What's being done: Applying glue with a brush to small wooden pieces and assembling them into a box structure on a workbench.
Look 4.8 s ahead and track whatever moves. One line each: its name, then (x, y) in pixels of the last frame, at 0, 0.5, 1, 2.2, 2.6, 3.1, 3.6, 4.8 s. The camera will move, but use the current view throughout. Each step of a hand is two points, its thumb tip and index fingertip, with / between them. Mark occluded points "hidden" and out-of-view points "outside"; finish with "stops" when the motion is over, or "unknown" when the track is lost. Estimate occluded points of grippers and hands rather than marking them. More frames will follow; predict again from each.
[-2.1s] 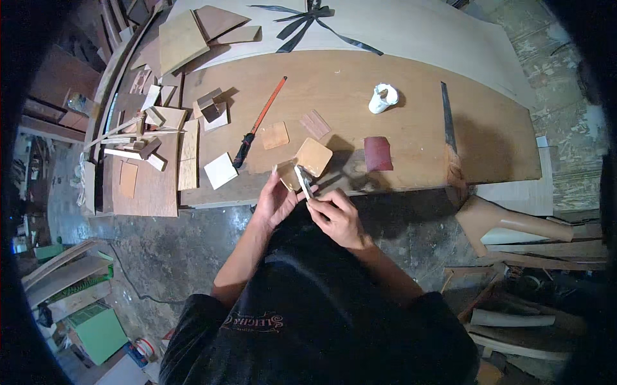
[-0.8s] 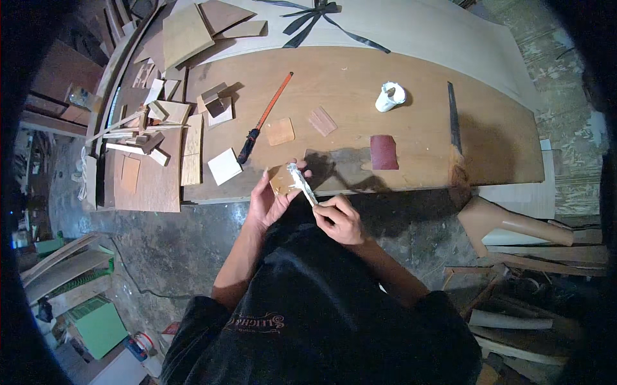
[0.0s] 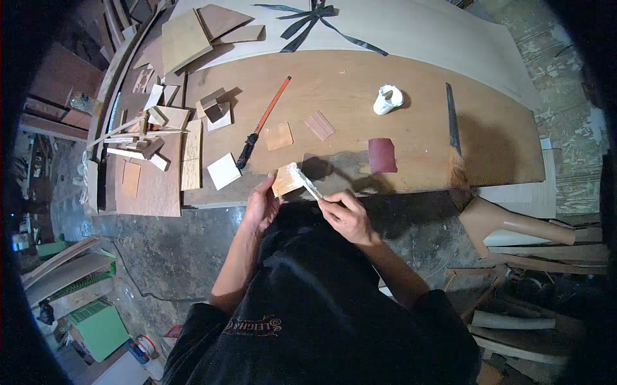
glue-coated applicator stick: (308, 185) (350, 161) (360, 166) (388, 93) (395, 89) (395, 91) (398, 92) (391, 96)
small thin wooden square: (286, 180) (278, 171) (275, 165) stops
larger wooden square with rounded corners: (314, 167) (314, 167) (321, 168) (301, 155) (311, 157) (314, 169) (312, 172) (319, 171)
left hand: (270, 174)/(283, 173) (268, 167)/(268, 170) (311, 185)/(315, 152) (291, 156)/(293, 159) (294, 158)/(296, 167) (302, 167)/(301, 178) (299, 170)/(299, 179) (298, 171)/(299, 179)
right hand: (323, 209)/(323, 202) (364, 179)/(367, 174) (373, 183)/(377, 180) (393, 92)/(393, 93) (400, 88)/(401, 87) stops

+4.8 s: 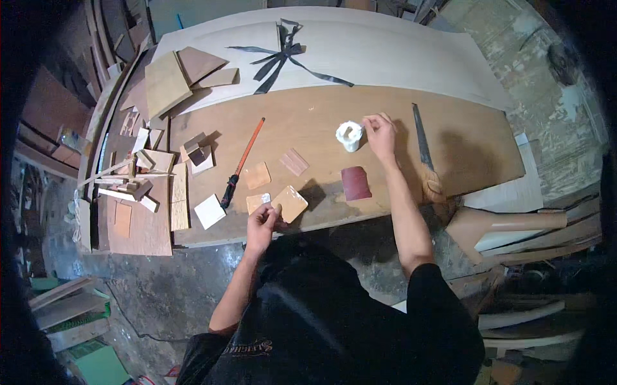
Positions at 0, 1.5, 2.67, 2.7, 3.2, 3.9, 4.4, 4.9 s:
glue-coated applicator stick: (357, 126) (316, 199) (310, 198) (309, 197) (310, 191) (311, 195) (304, 199) (307, 213)
larger wooden square with rounded corners: (289, 204) (272, 198) (269, 206) stops
left hand: (277, 207)/(279, 215) (253, 192)/(264, 196) (252, 195)/(256, 210) (252, 196)/(256, 210) (251, 196)/(254, 211) (248, 194)/(253, 209) (249, 194)/(254, 208) (248, 193)/(255, 205)
right hand: (366, 120)/(368, 120) (345, 200)/(342, 192) (335, 194)/(335, 192) (335, 193)/(334, 191) (337, 191)/(335, 186) (335, 200)/(332, 185) (332, 207)/(333, 203) (334, 223)/(338, 220)

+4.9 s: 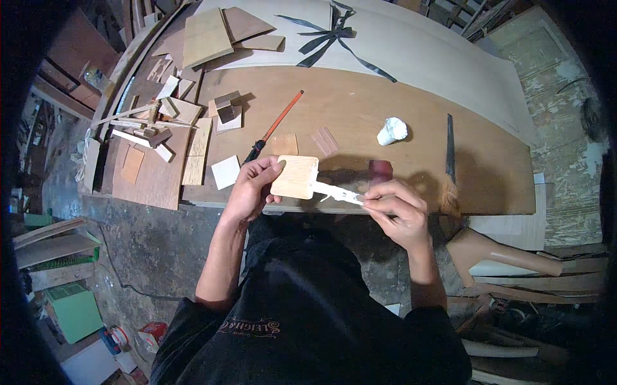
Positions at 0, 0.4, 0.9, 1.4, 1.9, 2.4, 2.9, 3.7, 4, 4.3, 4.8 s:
glue-coated applicator stick: (339, 193) (336, 197) (338, 177) (351, 155) (335, 173) (341, 172) (340, 172) (344, 189) (336, 195) (353, 176) (405, 130)
larger wooden square with rounded corners: (295, 177) (295, 175) (295, 178) (292, 177) (295, 177) (295, 176) (296, 175) (295, 175) (293, 176) (291, 173) (274, 162)
right hand: (363, 209)/(370, 207) (362, 210)/(367, 208) (368, 185)/(370, 183) (377, 177)/(378, 173) (363, 190)/(365, 188) (367, 186)/(369, 183) (363, 190)/(365, 186) (363, 199)/(367, 189) (360, 206)/(361, 195) (383, 189)/(386, 179) (407, 124)/(411, 123)

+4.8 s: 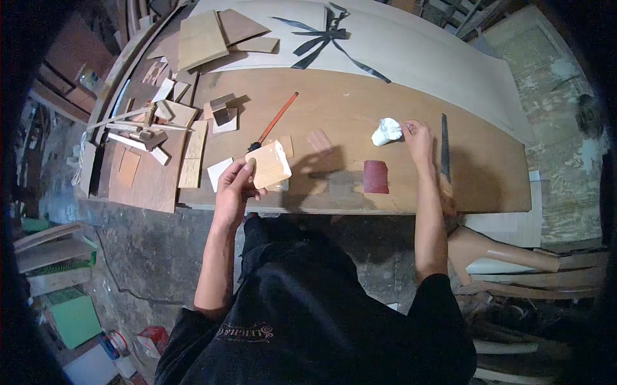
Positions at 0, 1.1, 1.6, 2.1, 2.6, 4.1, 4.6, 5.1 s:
small thin wooden square: (278, 185) (278, 185) (285, 184) (284, 182) (274, 183) (293, 167) (289, 161) (288, 168)
larger wooden square with rounded corners: (269, 165) (298, 176) (325, 187) (320, 179) (314, 174) (301, 153) (295, 151) (294, 159)
left hand: (249, 163)/(258, 162) (282, 174)/(292, 182) (271, 198)/(275, 166) (273, 194)/(275, 164) (273, 191)/(275, 188) (287, 180)/(290, 167) (285, 173)/(283, 149) (286, 179)/(288, 161)
right hand: (401, 125)/(405, 124) (290, 193)/(305, 169) (313, 199)/(336, 180) (308, 197)/(329, 173) (312, 193)/(319, 163) (294, 170)/(301, 154) (290, 168)/(297, 149) (290, 177)/(293, 160)

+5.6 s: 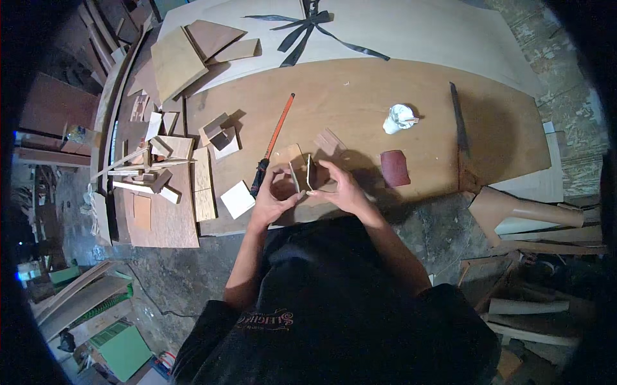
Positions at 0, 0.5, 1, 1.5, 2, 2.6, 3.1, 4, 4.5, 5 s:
small thin wooden square: (297, 175) (300, 191) stops
larger wooden square with rounded corners: (310, 172) (310, 190) stops
left hand: (301, 197)/(289, 167) (300, 208)/(295, 180) (300, 210)/(297, 180) stops
right hand: (312, 193)/(318, 162) (316, 207)/(312, 175) (313, 208)/(308, 177) (314, 208)/(309, 177) (317, 208)/(313, 178) (320, 208)/(314, 178) (319, 208)/(314, 178) (319, 208)/(314, 179) (318, 208)/(315, 178) (325, 206)/(327, 170)

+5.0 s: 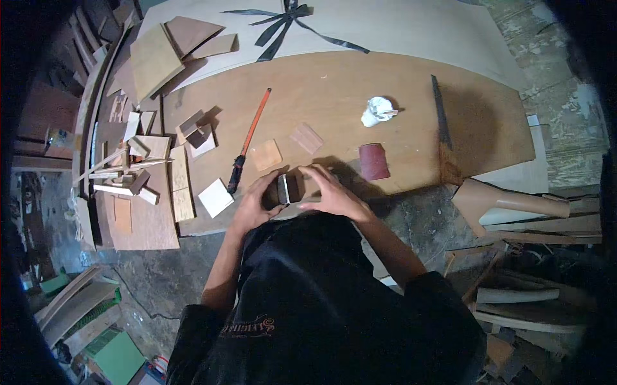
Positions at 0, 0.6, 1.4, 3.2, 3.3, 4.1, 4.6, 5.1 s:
glue-coated applicator stick: (389, 112) (386, 111) (397, 105) (304, 186) (304, 187) (305, 181) (304, 169) (305, 178)
right hand: (303, 201)/(305, 164) (385, 110)/(393, 111) (403, 105)/(407, 104) (320, 176)/(321, 176) (321, 175)/(322, 176) (317, 168)/(320, 170) (319, 160)/(322, 162) (319, 171)/(322, 172)

